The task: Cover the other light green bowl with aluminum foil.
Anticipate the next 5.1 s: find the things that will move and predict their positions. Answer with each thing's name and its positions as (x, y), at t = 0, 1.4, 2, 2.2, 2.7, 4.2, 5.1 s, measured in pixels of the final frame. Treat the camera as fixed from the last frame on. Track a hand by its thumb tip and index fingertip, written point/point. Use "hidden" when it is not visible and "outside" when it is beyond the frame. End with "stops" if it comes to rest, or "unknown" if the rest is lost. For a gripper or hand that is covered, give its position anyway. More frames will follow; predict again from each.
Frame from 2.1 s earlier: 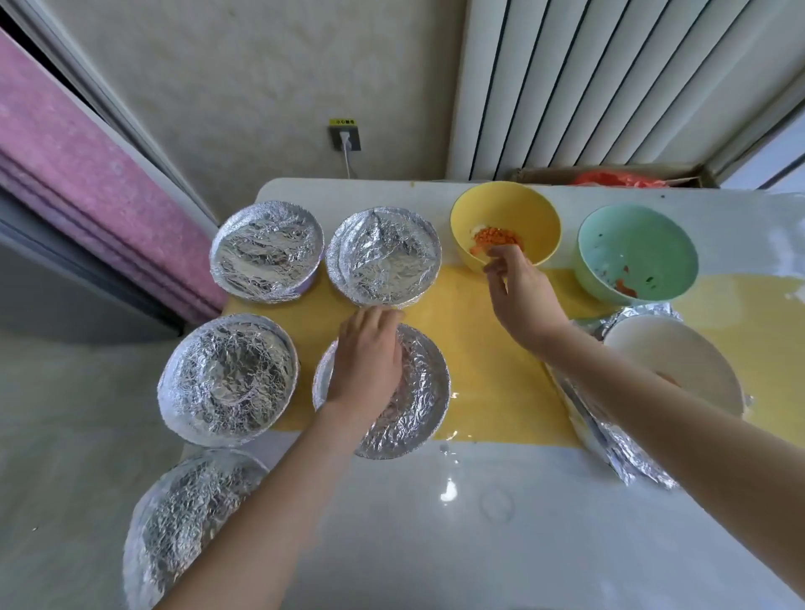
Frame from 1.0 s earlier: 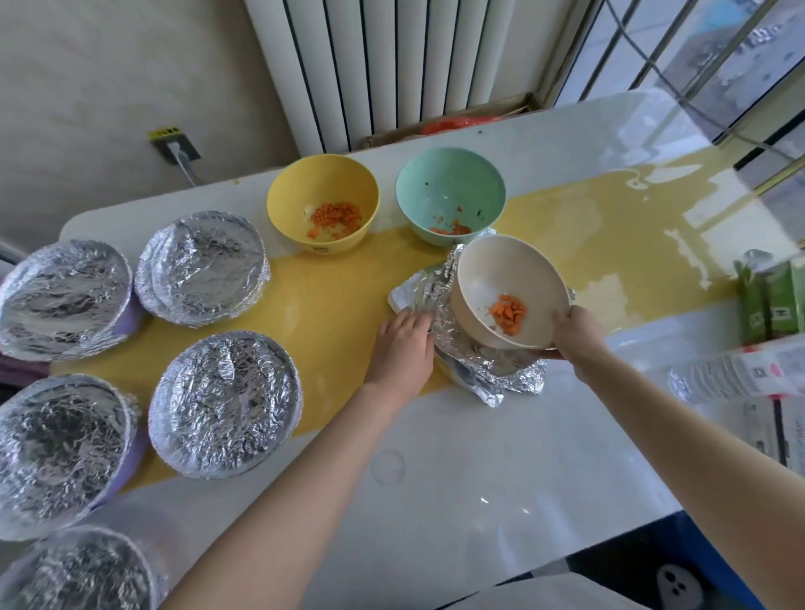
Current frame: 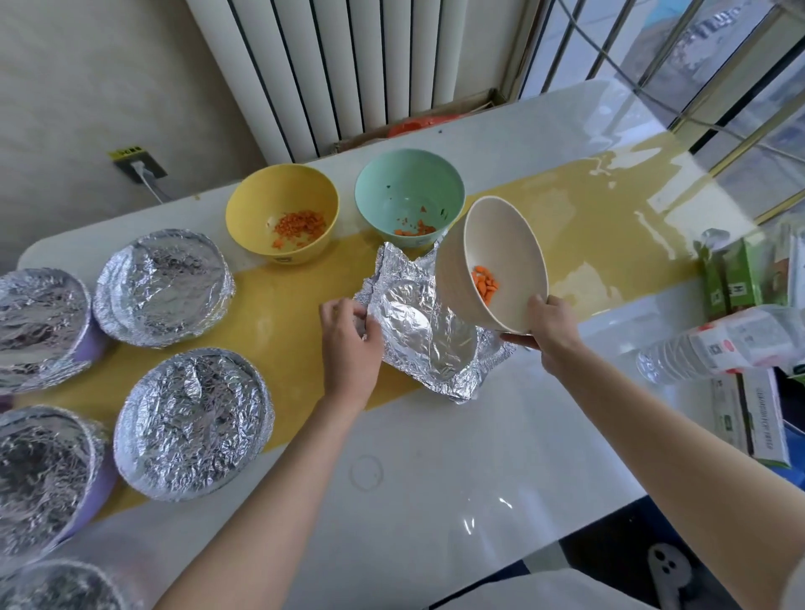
beige bowl with carrot pieces: (493, 265) (457, 299) stops
aluminum foil sheet: (430, 322) (367, 367) (278, 296) (284, 271) (373, 217) (399, 349) (352, 484)
yellow bowl with diced carrot: (282, 214) (282, 214) (282, 214) (282, 214) (272, 212) (362, 475) (366, 508)
left hand: (368, 317)/(366, 317) (336, 393)/(338, 371) (209, 283)/(197, 323) (204, 261)/(216, 263) (282, 274)/(282, 241) (390, 545)/(386, 550) (281, 489)/(287, 508)
right hand: (532, 301)/(523, 303) (404, 300)/(399, 322) (347, 248)/(367, 269) (350, 229)/(374, 253) (418, 202)/(427, 229) (450, 338)/(460, 363) (428, 416)/(439, 431)

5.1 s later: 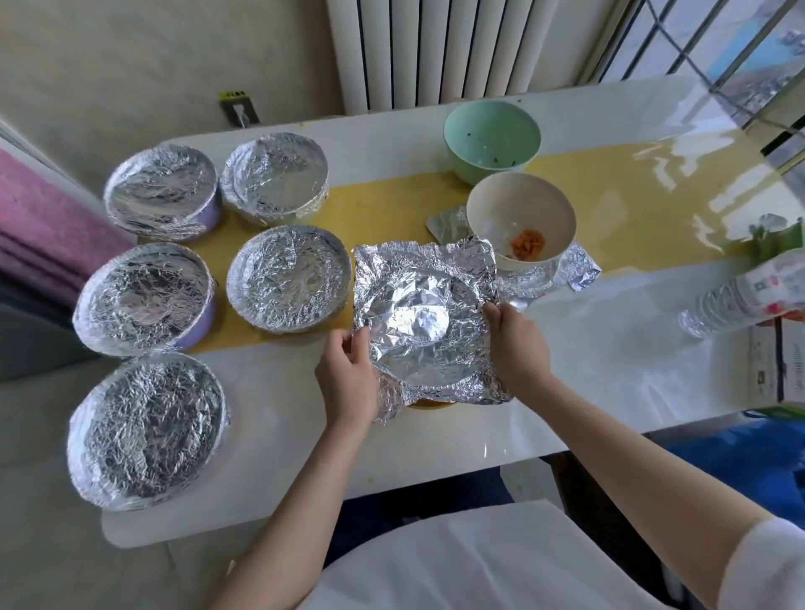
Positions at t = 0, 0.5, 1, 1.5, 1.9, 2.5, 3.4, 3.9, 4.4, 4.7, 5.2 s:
aluminum foil sheet: (425, 325) (425, 340) (423, 341) (429, 340) (434, 339) (431, 346) (429, 350) (422, 351) (432, 351) stops
left hand: (361, 328)/(363, 345) (347, 340)/(353, 359) (346, 341)/(352, 361) (413, 330)/(409, 297) (434, 356)/(418, 318) (414, 312)/(401, 274) (380, 294)/(390, 289) (363, 360)/(352, 338) (400, 317)/(398, 283) (374, 311)/(379, 295) (373, 310)/(383, 301)
right hand: (489, 301)/(493, 322) (491, 311)/(497, 332) (488, 313)/(492, 342) (490, 310)/(497, 342) (462, 306)/(458, 295) (437, 306)/(442, 270) (456, 286)/(454, 311) (460, 318)/(461, 288) (463, 326)/(468, 285) (475, 302)/(465, 291) (479, 303)/(463, 305)

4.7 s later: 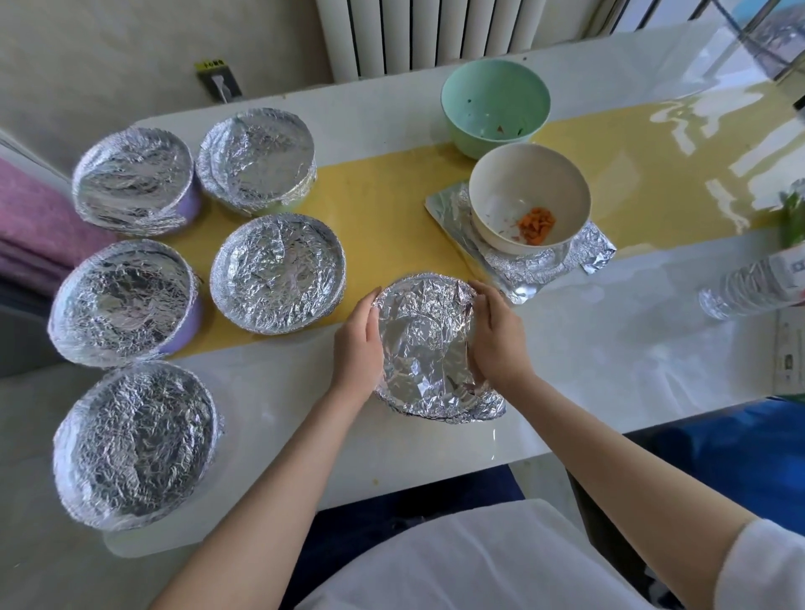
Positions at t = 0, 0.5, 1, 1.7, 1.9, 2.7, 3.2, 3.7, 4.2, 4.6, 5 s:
aluminum foil sheet: (430, 347) (431, 346) (425, 345) (431, 348) (431, 349) (437, 353) (443, 363) (445, 367) (446, 366) stops
yellow bowl with diced carrot: (430, 351) (431, 350) (425, 350) (431, 352) (431, 352) (437, 357) (444, 367) (445, 371) (447, 370) stops
left hand: (371, 306)/(376, 288) (370, 305)/(381, 294) (368, 350)/(340, 332) (367, 311)/(374, 299) (368, 311)/(384, 312) (367, 309)/(377, 299) (382, 308)/(388, 302) (381, 312)/(386, 308) (380, 310)/(384, 313) (378, 319)/(383, 308) (378, 318)/(386, 312)
right hand: (480, 294)/(469, 280) (485, 294)/(467, 296) (481, 291)/(476, 277) (492, 310)/(472, 305) (491, 309)/(474, 318) (421, 274)/(416, 278) (418, 283)/(412, 292) (425, 289)/(412, 296) (418, 290)/(404, 297) (417, 291)/(407, 295) (439, 294)/(432, 303)

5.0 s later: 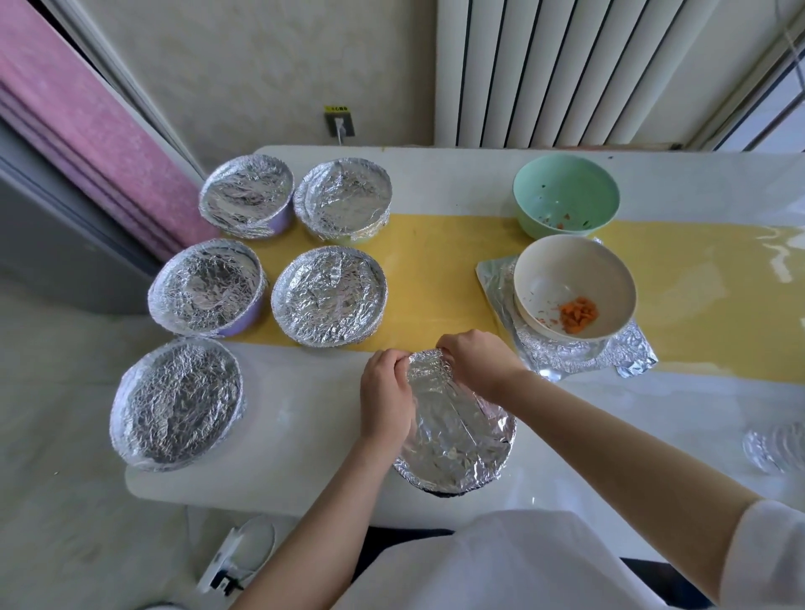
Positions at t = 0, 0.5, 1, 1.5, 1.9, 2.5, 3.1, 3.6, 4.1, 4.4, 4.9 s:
aluminum foil sheet: (453, 423) (453, 425) (457, 436) (457, 441) (458, 442) (457, 443) (455, 454) (449, 455) (447, 462) stops
yellow bowl with diced carrot: (453, 426) (453, 429) (457, 439) (457, 445) (458, 445) (457, 446) (455, 458) (449, 459) (447, 464) stops
left hand: (398, 359)/(407, 356) (399, 360)/(407, 358) (411, 365)/(419, 366) (410, 366)/(415, 369) (418, 366)/(421, 369) (409, 369)/(414, 377) (410, 377)/(419, 377) (399, 387)/(409, 388) (410, 386)/(415, 395) (412, 387)/(415, 392) (402, 391)/(407, 398)
right hand: (460, 353)/(452, 360) (445, 350)/(437, 358) (460, 362)/(438, 362) (441, 360)/(437, 370) (464, 367)/(457, 380) (448, 369)/(436, 365) (453, 372)/(438, 373) (448, 373)/(442, 377) (451, 390)/(438, 391) (445, 392)/(432, 388) (443, 389)/(425, 385)

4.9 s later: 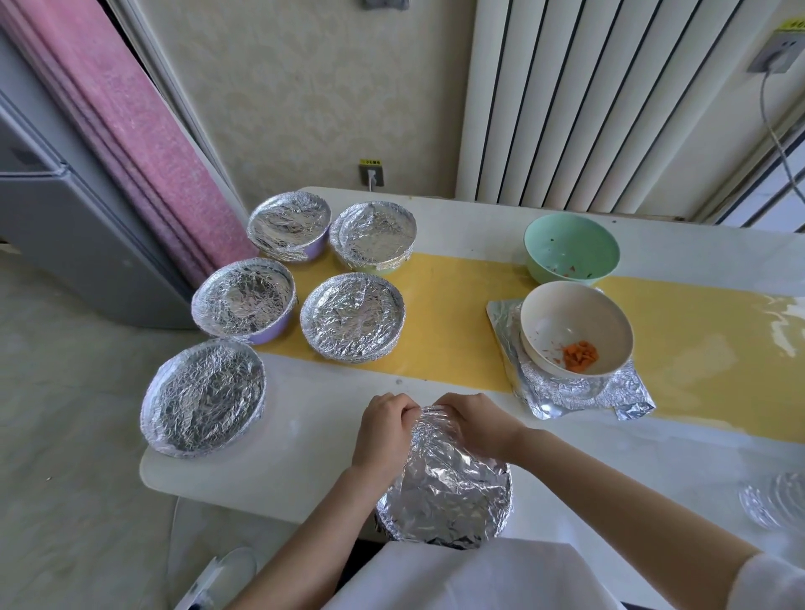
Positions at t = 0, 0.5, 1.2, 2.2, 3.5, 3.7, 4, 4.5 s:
aluminum foil sheet: (444, 479) (445, 477) (444, 477) (449, 475) (462, 475) (463, 475) (459, 467) (456, 471)
yellow bowl with diced carrot: (444, 483) (445, 481) (444, 481) (448, 480) (462, 480) (463, 480) (458, 472) (456, 475)
left hand: (411, 406)/(415, 414) (419, 403)/(419, 412) (423, 402)/(423, 414) (421, 397)/(422, 410) (423, 398)/(426, 404) (422, 399)/(427, 404) (407, 400)/(418, 394) (419, 395)/(426, 394)
right hand: (449, 409)/(433, 405) (439, 398)/(439, 414) (453, 402)/(445, 405) (439, 411)/(435, 397) (450, 401)/(439, 390) (450, 400)/(436, 389) (458, 392)/(444, 387) (463, 397)/(452, 395)

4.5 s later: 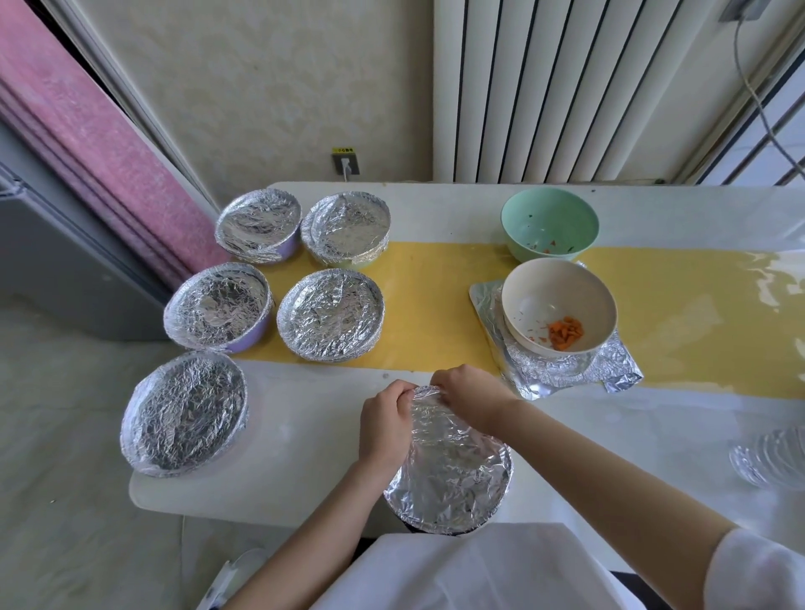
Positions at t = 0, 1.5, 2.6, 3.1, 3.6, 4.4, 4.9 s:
aluminum foil sheet: (448, 462) (459, 465) (471, 465) (471, 467) (475, 464) (479, 469) (478, 471)
yellow bowl with diced carrot: (448, 465) (458, 469) (471, 469) (471, 471) (475, 468) (479, 473) (478, 475)
left hand: (404, 389)/(412, 388) (413, 395)/(411, 384) (416, 397)/(425, 394) (422, 399)/(418, 385) (415, 403)/(420, 388) (428, 402)/(433, 399) (427, 406)/(430, 410)
right hand: (449, 387)/(438, 385) (446, 386)/(434, 390) (459, 388)/(445, 388) (452, 389)/(441, 388) (455, 389)/(435, 384) (466, 396)/(445, 405) (464, 397)/(439, 398)

